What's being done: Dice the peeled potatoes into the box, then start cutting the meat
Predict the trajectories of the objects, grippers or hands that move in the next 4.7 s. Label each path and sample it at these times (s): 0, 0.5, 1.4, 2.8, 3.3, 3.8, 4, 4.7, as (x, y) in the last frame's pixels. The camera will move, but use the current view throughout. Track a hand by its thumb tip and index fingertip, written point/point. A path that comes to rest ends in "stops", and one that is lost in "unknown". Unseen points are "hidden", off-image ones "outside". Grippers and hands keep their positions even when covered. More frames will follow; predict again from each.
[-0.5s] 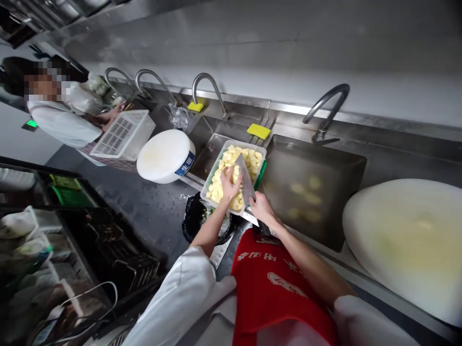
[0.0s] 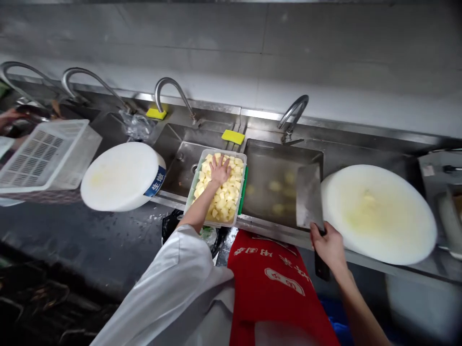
steel cleaver with black handle: (310, 206) (384, 240) (401, 227) (384, 213) stops
clear plastic box of diced potatoes: (218, 187) (218, 187) (218, 187) (221, 192) (222, 181) (230, 150) (233, 144) (234, 142)
yellow sponge: (233, 136) (233, 136) (233, 136) (233, 136) (242, 140) (323, 139) (329, 137) (329, 137)
curved steel faucet: (304, 99) (304, 99) (304, 99) (304, 99) (304, 99) (304, 99) (304, 105) (290, 89)
left hand: (230, 168)/(229, 160) (233, 209)/(232, 197) (334, 194)/(328, 192) unknown
right hand: (311, 225)/(316, 234) (376, 259)/(377, 268) (390, 247)/(391, 245) (244, 149)/(245, 147) (247, 152)/(249, 149) (321, 150)/(327, 145) (300, 140)/(303, 131) (266, 92)/(264, 101)

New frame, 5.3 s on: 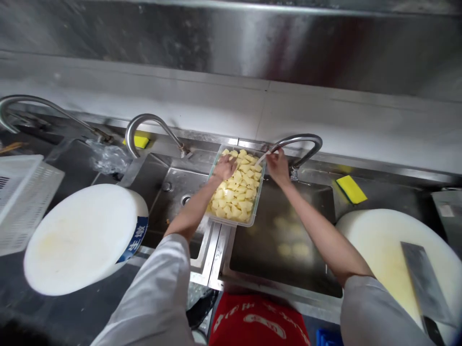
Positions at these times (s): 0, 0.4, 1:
left hand: (236, 165)/(236, 159) (227, 186)/(226, 175) (230, 191)/(228, 177)
right hand: (264, 155)/(269, 149) (230, 178)/(232, 167) (232, 185)/(234, 173)

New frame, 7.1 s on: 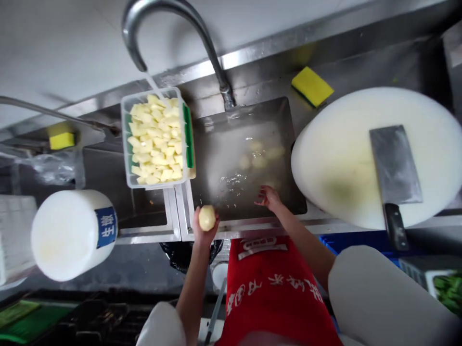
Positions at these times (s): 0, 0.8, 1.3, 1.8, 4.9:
steel cleaver with black handle: (396, 175) (396, 175) (395, 176) (425, 178) (400, 143)
peeled potato: (207, 217) (245, 229) (287, 242) (393, 187) hidden

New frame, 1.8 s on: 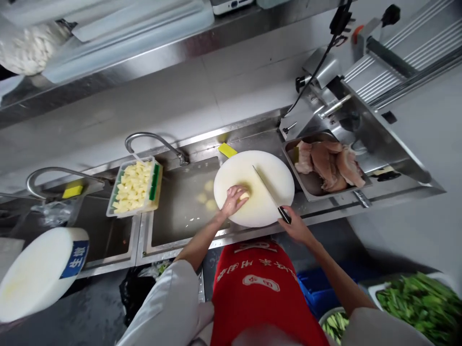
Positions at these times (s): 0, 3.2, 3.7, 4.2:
steel cleaver with black handle: (269, 190) (255, 174) (257, 168) (260, 162)
peeled potato: (242, 194) hidden (240, 184) (234, 186)
right hand: (281, 218)/(279, 208) (264, 186)/(262, 194) unknown

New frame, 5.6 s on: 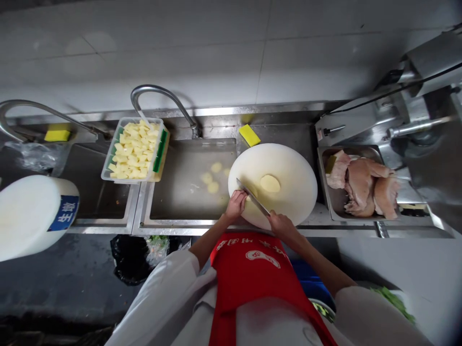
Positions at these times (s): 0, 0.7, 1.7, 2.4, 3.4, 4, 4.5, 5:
steel cleaver with black handle: (255, 200) (277, 210) (287, 200) (297, 203) (284, 197) (300, 187) (305, 194) (302, 197)
peeled potato: (260, 188) (264, 194) (264, 193) (270, 193) (266, 195) (271, 191) stops
left hand: (246, 197)/(249, 196) (257, 210)/(256, 200) (254, 203)/(254, 202) (273, 190)/(282, 194) (274, 187)/(275, 191) (269, 176)/(272, 174) (282, 180)/(283, 181) (275, 191)/(283, 182)
right hand: (270, 219)/(272, 222) (290, 235)/(291, 237) (297, 225)/(299, 228) (307, 226)/(308, 230) (297, 217)/(299, 220) (309, 209)/(312, 211) (310, 216)/(311, 219) (307, 219)/(307, 222)

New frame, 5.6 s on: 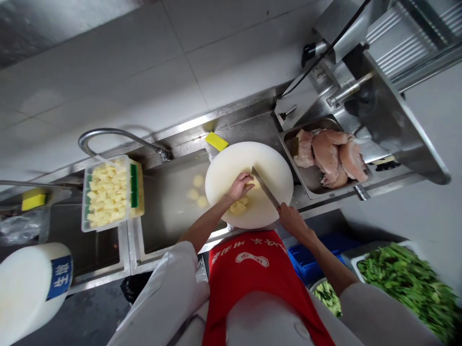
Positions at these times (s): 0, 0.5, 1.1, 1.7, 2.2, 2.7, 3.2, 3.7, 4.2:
steel cleaver with black handle: (266, 189) (264, 192) (276, 192) (258, 197) (198, 208) (92, 207) (185, 191) (230, 190) (220, 190)
peeled potato: (243, 195) (242, 196) (252, 183) (255, 184) (190, 194) (77, 203) hidden hidden hidden
left hand: (254, 186)/(254, 182) (250, 187)/(250, 184) (258, 184)/(250, 170) (261, 187)/(254, 176) (195, 198)/(183, 188) (93, 197)/(88, 192) (109, 184)/(104, 176) (101, 188)/(100, 179) (103, 197)/(99, 188)
right hand: (278, 210)/(281, 213) (277, 211)/(279, 214) (276, 206)/(282, 217) (259, 210)/(265, 214) (198, 224)/(204, 227) (104, 213)/(103, 217) (186, 210)/(194, 209) (224, 206)/(235, 203) (215, 207)/(224, 202)

